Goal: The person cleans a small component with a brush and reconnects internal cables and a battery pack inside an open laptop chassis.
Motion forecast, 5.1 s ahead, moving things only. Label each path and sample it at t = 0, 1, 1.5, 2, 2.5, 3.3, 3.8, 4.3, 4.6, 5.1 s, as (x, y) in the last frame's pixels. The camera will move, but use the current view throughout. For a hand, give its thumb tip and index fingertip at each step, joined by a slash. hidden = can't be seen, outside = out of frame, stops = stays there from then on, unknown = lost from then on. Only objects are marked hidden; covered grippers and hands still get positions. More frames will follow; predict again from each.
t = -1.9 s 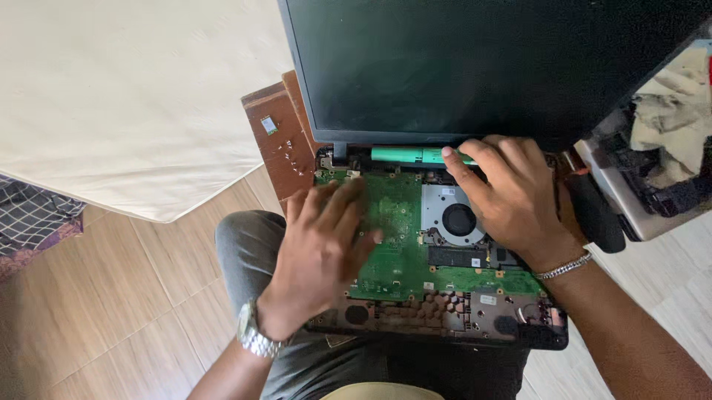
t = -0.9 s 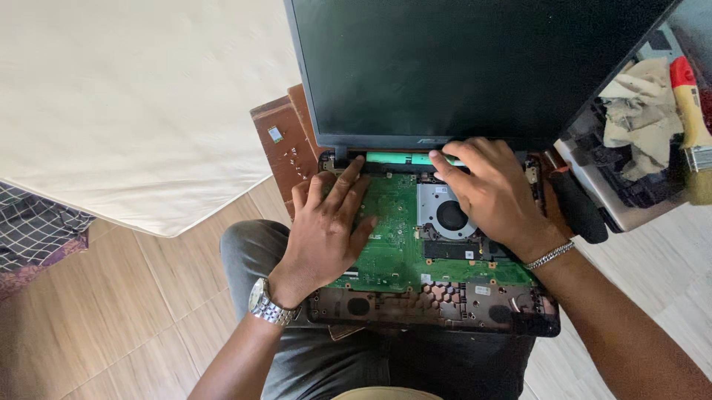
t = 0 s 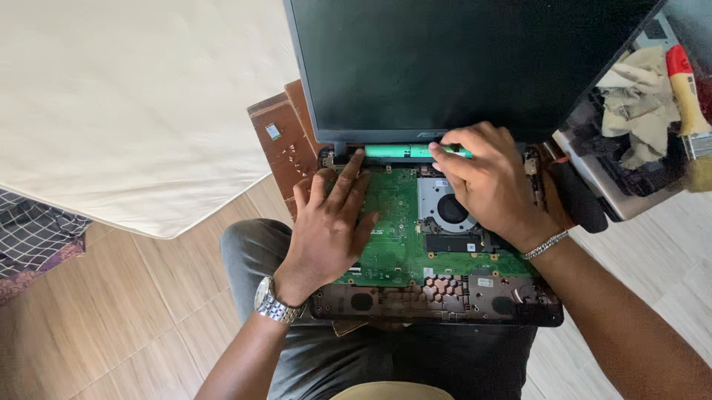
ASUS laptop screen lid: (451, 53) (451, 53) (451, 53) (451, 53) (455, 73) (433, 112) stops
left hand: (376, 214)/(365, 176) (374, 217)/(367, 178) (373, 216)/(367, 177) (348, 171)/(341, 137) (337, 63)/(336, 71) (365, 180)/(363, 150) (371, 154)/(371, 140) (371, 150)/(369, 141) (373, 153)/(369, 143) (375, 158)/(367, 145)
right hand: (437, 157)/(431, 156) (446, 161)/(430, 153) (449, 159)/(429, 153) (444, 156)/(434, 146) (442, 164)/(436, 146) (442, 161)/(435, 148) (444, 158)/(431, 148) (447, 156)/(430, 149) (442, 156)/(433, 146) (440, 162)/(441, 140)

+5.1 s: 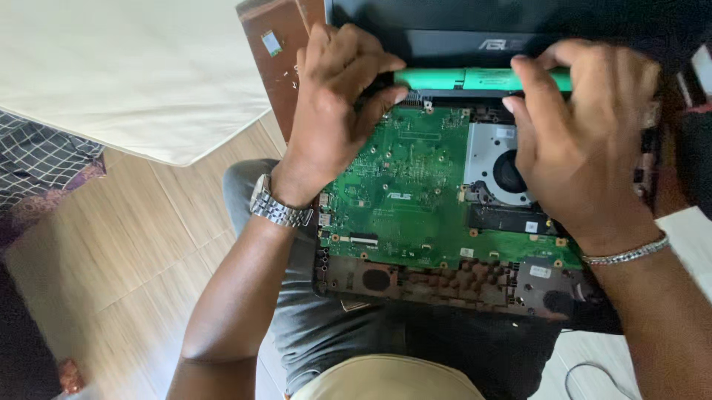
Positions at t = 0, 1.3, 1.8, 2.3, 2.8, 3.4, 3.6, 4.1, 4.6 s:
left hand: (410, 86)/(401, 66) (405, 76)/(406, 59) (405, 75)/(406, 61) (406, 75)/(411, 64) (403, 77)/(417, 49) (399, 75)/(413, 68) (383, 74)/(410, 68) (387, 68)/(412, 74) (393, 67)/(412, 78)
right hand: (513, 99)/(519, 61) (516, 80)/(517, 62) (517, 78)/(516, 63) (514, 89)/(513, 70) (508, 93)/(514, 68) (511, 94)/(508, 78) (502, 97)/(501, 76) stops

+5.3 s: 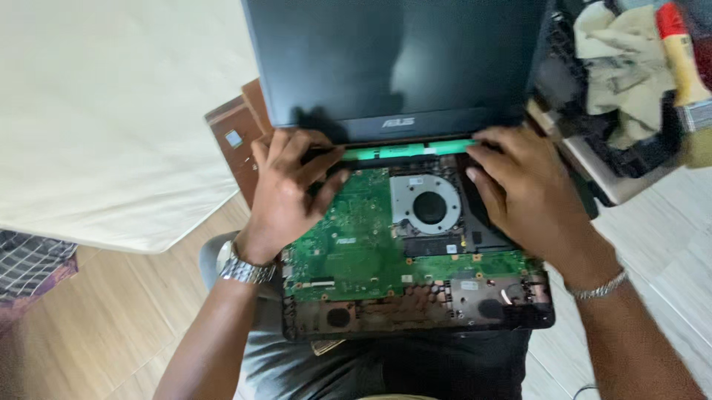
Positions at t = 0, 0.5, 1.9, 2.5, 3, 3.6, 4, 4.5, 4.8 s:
left hand: (348, 174)/(342, 154) (346, 167)/(348, 152) (317, 177)/(330, 160) (295, 181)/(304, 174) (307, 179)/(298, 162) (331, 206)/(315, 193) (341, 208)/(338, 159) (387, 268)/(349, 151) (396, 284)/(384, 169)
right hand: (472, 169)/(469, 146) (482, 188)/(471, 153) (466, 174)/(460, 149) (474, 178)/(462, 153) (462, 179)/(455, 152) (458, 184)/(464, 139) (458, 178)/(462, 135) (457, 181)/(460, 137) (464, 180)/(465, 138)

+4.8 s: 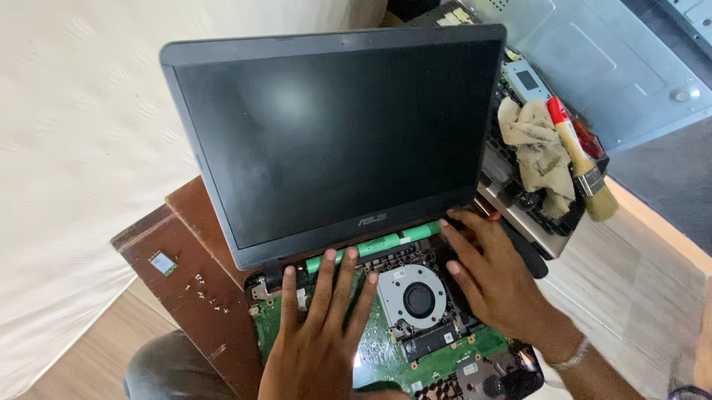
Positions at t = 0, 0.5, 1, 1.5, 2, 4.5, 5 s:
ASUS laptop screen lid: (343, 139) (335, 146) (329, 142) (332, 137) (332, 137) hidden (415, 309)
left hand: (410, 392)/(376, 272) outside/(378, 277) (410, 398)/(378, 280) (402, 391)/(389, 281) (389, 391)/(385, 283) (423, 394)/(402, 290) (405, 388)/(372, 301)
right hand: (451, 266)/(443, 225) (363, 156)/(360, 91) (352, 159)/(353, 92) (502, 329)/(517, 291) (486, 342)/(506, 291) unknown

